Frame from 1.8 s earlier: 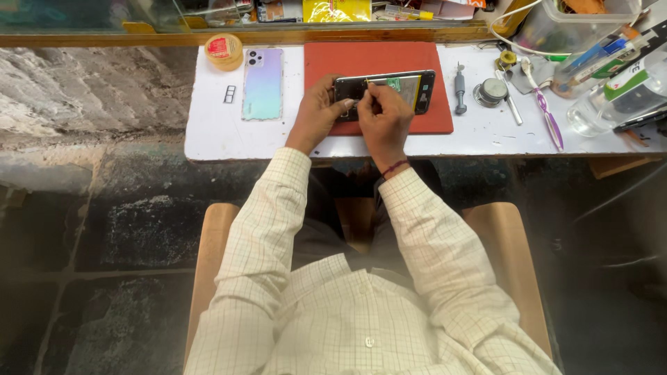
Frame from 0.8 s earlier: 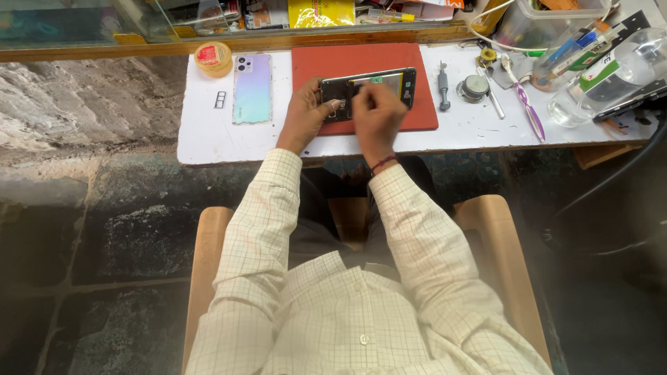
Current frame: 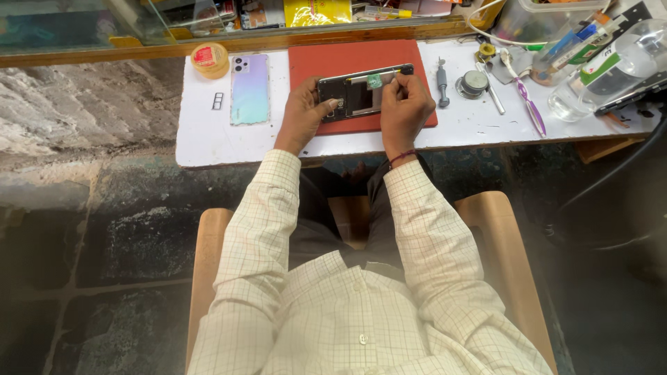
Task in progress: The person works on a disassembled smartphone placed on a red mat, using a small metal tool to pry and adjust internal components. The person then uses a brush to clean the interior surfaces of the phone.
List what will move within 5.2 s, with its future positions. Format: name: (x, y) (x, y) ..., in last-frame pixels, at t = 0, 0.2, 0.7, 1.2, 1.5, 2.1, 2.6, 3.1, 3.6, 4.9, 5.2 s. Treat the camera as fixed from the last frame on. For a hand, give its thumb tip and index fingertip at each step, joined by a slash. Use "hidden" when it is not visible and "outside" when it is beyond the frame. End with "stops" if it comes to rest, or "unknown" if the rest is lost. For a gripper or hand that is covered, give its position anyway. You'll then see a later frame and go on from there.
disassembled black smartphone: (366, 93) (365, 93) (365, 93) (365, 93) (365, 92) (367, 94) (366, 93) (366, 94) (364, 83) (349, 79) (349, 78)
small metal pry tool: (395, 75) (377, 81) (375, 81) (367, 83) (384, 80) (409, 71) (384, 78) (412, 71) (416, 62) (322, 45) (323, 46)
left hand: (337, 102)/(336, 84) (336, 103)/(333, 84) (335, 103)/(333, 84) (336, 102)/(334, 84) (335, 103)/(334, 84) (338, 103)/(336, 84) (338, 103)/(336, 85) (338, 103)/(335, 85) (343, 103)/(333, 92) (335, 63)/(330, 46) (335, 63)/(330, 45)
right hand: (396, 80)/(394, 86) (378, 83)/(375, 86) (376, 83)/(372, 90) (371, 88)/(371, 91) (388, 79)/(383, 85) (410, 75)/(407, 79) (390, 82)/(388, 83) (411, 78)/(409, 84) (420, 63)/(419, 66) (329, 51)/(325, 43) (328, 50)/(325, 42)

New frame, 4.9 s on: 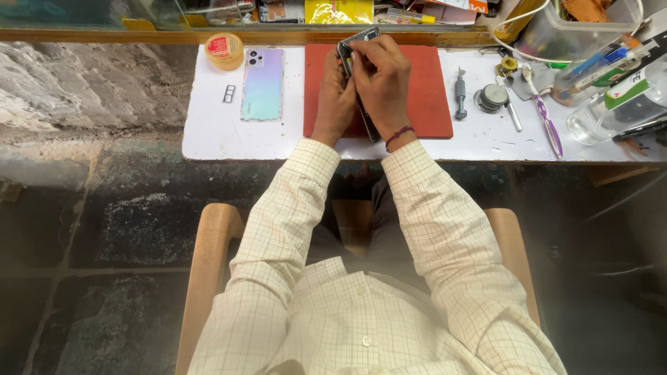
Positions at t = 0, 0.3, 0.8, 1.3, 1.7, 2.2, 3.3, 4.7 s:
small metal pry tool: (349, 47) (350, 48) (350, 50) (354, 47) (360, 45) (379, 35) (351, 50) (350, 50)
right hand: (355, 53)/(353, 45) (355, 52)/(352, 43) (354, 50)/(353, 48) (357, 50)/(360, 48) (363, 46)/(364, 50) (381, 37)/(381, 44) (353, 52)/(355, 54) (353, 54)/(354, 54)

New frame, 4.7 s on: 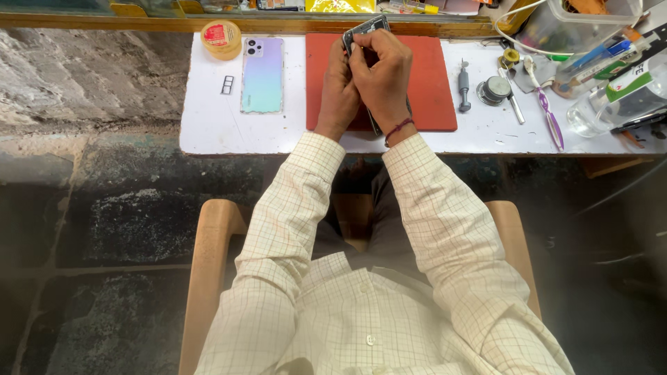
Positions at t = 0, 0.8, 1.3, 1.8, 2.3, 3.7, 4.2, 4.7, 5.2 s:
right hand: (355, 44)/(357, 44) (366, 36)/(369, 41) (361, 39)/(362, 40) (359, 40)/(358, 37) (356, 44)/(353, 38) (362, 37)/(360, 31) (359, 48)/(357, 43) (363, 33)/(363, 28) (360, 45)/(357, 38)

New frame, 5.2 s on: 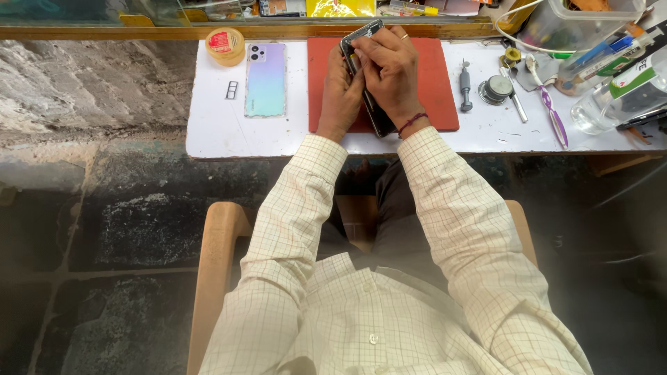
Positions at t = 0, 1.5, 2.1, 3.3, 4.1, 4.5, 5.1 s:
small metal pry tool: (352, 45) (350, 47) (353, 55) (356, 39) (384, 25) (369, 36) hidden
right hand: (358, 49)/(355, 43) (362, 49)/(356, 48) (365, 56)/(358, 54) (361, 42)/(359, 38) (388, 26)/(388, 27) (376, 35)/(376, 36) (377, 34)/(376, 38)

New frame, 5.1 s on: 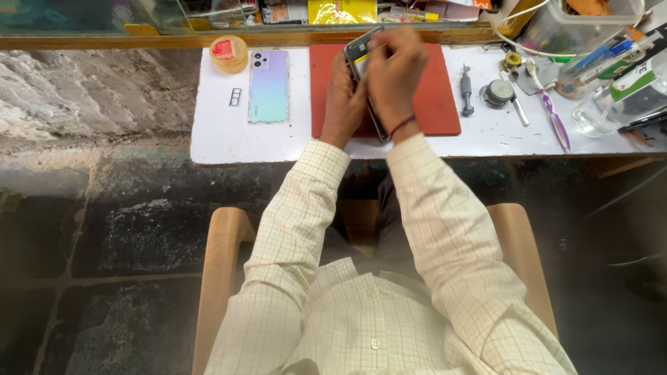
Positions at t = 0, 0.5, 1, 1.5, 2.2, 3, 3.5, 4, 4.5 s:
small metal pry tool: hidden hidden (394, 34) hidden hidden (348, 80) (351, 79) (352, 78) (345, 84)
left hand: (369, 72)/(357, 49) (369, 71)/(362, 55) (372, 76)/(359, 51) (360, 68)/(357, 59) (359, 84)/(353, 75) (356, 85)/(359, 75) (355, 86)/(360, 74) (356, 87)/(361, 75) (351, 92)/(357, 77)
right hand: (377, 39)/(376, 44) (364, 51)/(365, 49) (397, 37)/(399, 38) (413, 81)/(415, 80) (411, 58)/(414, 57) (352, 82)/(355, 80) (353, 82)/(355, 80) (354, 82)/(356, 82) (350, 87)/(350, 85)

